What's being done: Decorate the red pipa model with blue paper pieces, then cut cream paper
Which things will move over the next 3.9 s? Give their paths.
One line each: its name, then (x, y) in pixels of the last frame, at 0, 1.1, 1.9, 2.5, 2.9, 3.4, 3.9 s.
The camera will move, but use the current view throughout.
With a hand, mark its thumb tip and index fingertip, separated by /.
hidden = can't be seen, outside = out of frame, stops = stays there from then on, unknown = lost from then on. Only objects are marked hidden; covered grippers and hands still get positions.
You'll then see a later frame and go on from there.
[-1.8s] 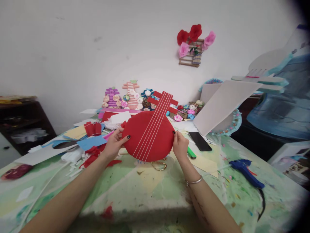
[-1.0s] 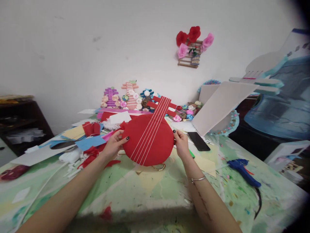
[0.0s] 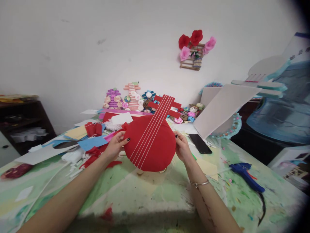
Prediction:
red pipa model with white strings: (151, 138) (148, 133) (148, 132) (148, 132) (148, 131) (152, 134) (147, 129)
right hand: (174, 135)/(172, 138) (172, 135)/(172, 130) (182, 129)/(170, 131) (173, 139)/(171, 128) (171, 140)/(170, 128) (170, 140)/(170, 129) (171, 135)/(173, 128)

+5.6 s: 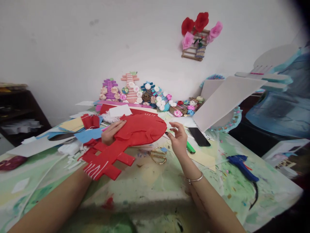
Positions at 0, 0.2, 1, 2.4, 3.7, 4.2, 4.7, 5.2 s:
red pipa model with white strings: hidden hidden (137, 136) (132, 131) (144, 134) (141, 133) (137, 127) (121, 117)
right hand: (168, 131)/(170, 126) (167, 130)/(168, 132) (164, 131)/(166, 140) (171, 129)/(166, 133) (173, 128)/(172, 124) (168, 133)/(169, 132) (161, 138)/(163, 137) (172, 140)/(169, 138)

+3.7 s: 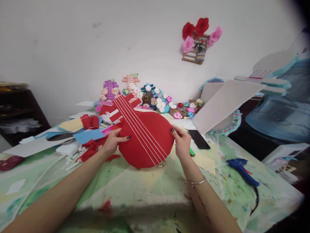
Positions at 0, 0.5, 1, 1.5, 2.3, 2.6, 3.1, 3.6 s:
red pipa model with white strings: (143, 136) (141, 134) (136, 128) (120, 118) (123, 126) (126, 138) (133, 155) (135, 156)
small blue paper piece: hidden hidden hidden (170, 139) hidden hidden (175, 115) (164, 107)
left hand: (131, 138)/(131, 132) (128, 130)/(128, 127) (121, 124)/(120, 121) (101, 117)/(101, 115) (108, 120)/(109, 119) (115, 125)/(115, 123) (127, 134)/(127, 134) (126, 133)/(127, 133)
right hand: (172, 130)/(172, 126) (167, 135)/(169, 133) (161, 139)/(162, 138) (171, 142)/(169, 140) (170, 140)/(168, 136) (172, 137)/(169, 137) (175, 116)/(176, 113) (166, 105)/(166, 104)

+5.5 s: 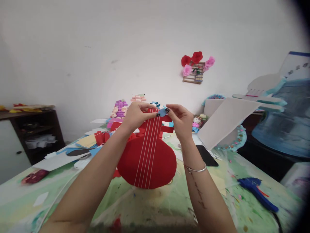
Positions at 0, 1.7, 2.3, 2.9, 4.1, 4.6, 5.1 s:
small blue paper piece: (163, 112) (177, 103) (158, 111) (156, 112) (155, 110) stops
right hand: (169, 109)/(167, 107) (181, 104)/(179, 100) (157, 103)/(154, 106) (156, 106)/(153, 106) (159, 111)/(159, 111) (160, 111)/(163, 113) (168, 106)/(165, 110)

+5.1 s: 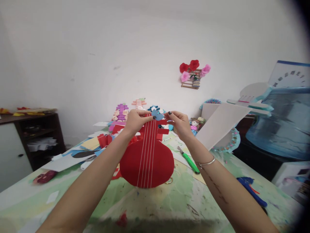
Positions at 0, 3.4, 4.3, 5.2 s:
red pipa model with white strings: (147, 159) (133, 185) (140, 173) (138, 170)
small blue paper piece: (158, 115) (157, 154) (163, 149) (154, 144)
blue hot glue gun: (252, 191) (165, 146) (171, 144) (171, 150)
left hand: (156, 117)/(155, 114) (157, 155)/(157, 156) (163, 150)/(162, 151) (152, 147)/(153, 148)
right hand: (169, 113)/(165, 115) (159, 154)/(162, 154) (163, 151)/(167, 151) (166, 155)/(167, 156)

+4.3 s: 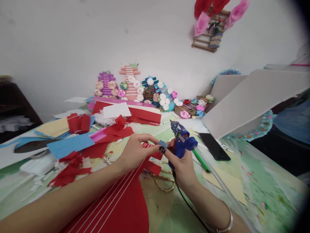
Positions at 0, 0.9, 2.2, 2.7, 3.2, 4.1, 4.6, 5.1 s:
red pipa model with white strings: (114, 202) (107, 199) stops
small blue paper piece: (163, 144) (147, 135) (146, 134) (147, 134) (148, 135) (146, 132) (149, 131) (150, 130)
blue hot glue gun: (182, 140) (177, 153) (176, 154) (177, 154) (175, 155) (168, 163) (227, 175) (239, 191)
left hand: (164, 145)/(162, 147) (143, 141)/(145, 143) (142, 136)/(143, 141) (143, 138)/(144, 141) (143, 139)/(145, 143) (142, 134)/(143, 138) (148, 132)/(144, 133) (152, 133)/(148, 132)
right hand: (163, 148)/(170, 146) (170, 159)/(170, 156) (168, 162)/(165, 156) (169, 159)/(169, 156) (168, 162)/(164, 158) (170, 164)/(174, 166) (225, 173)/(231, 174) unknown

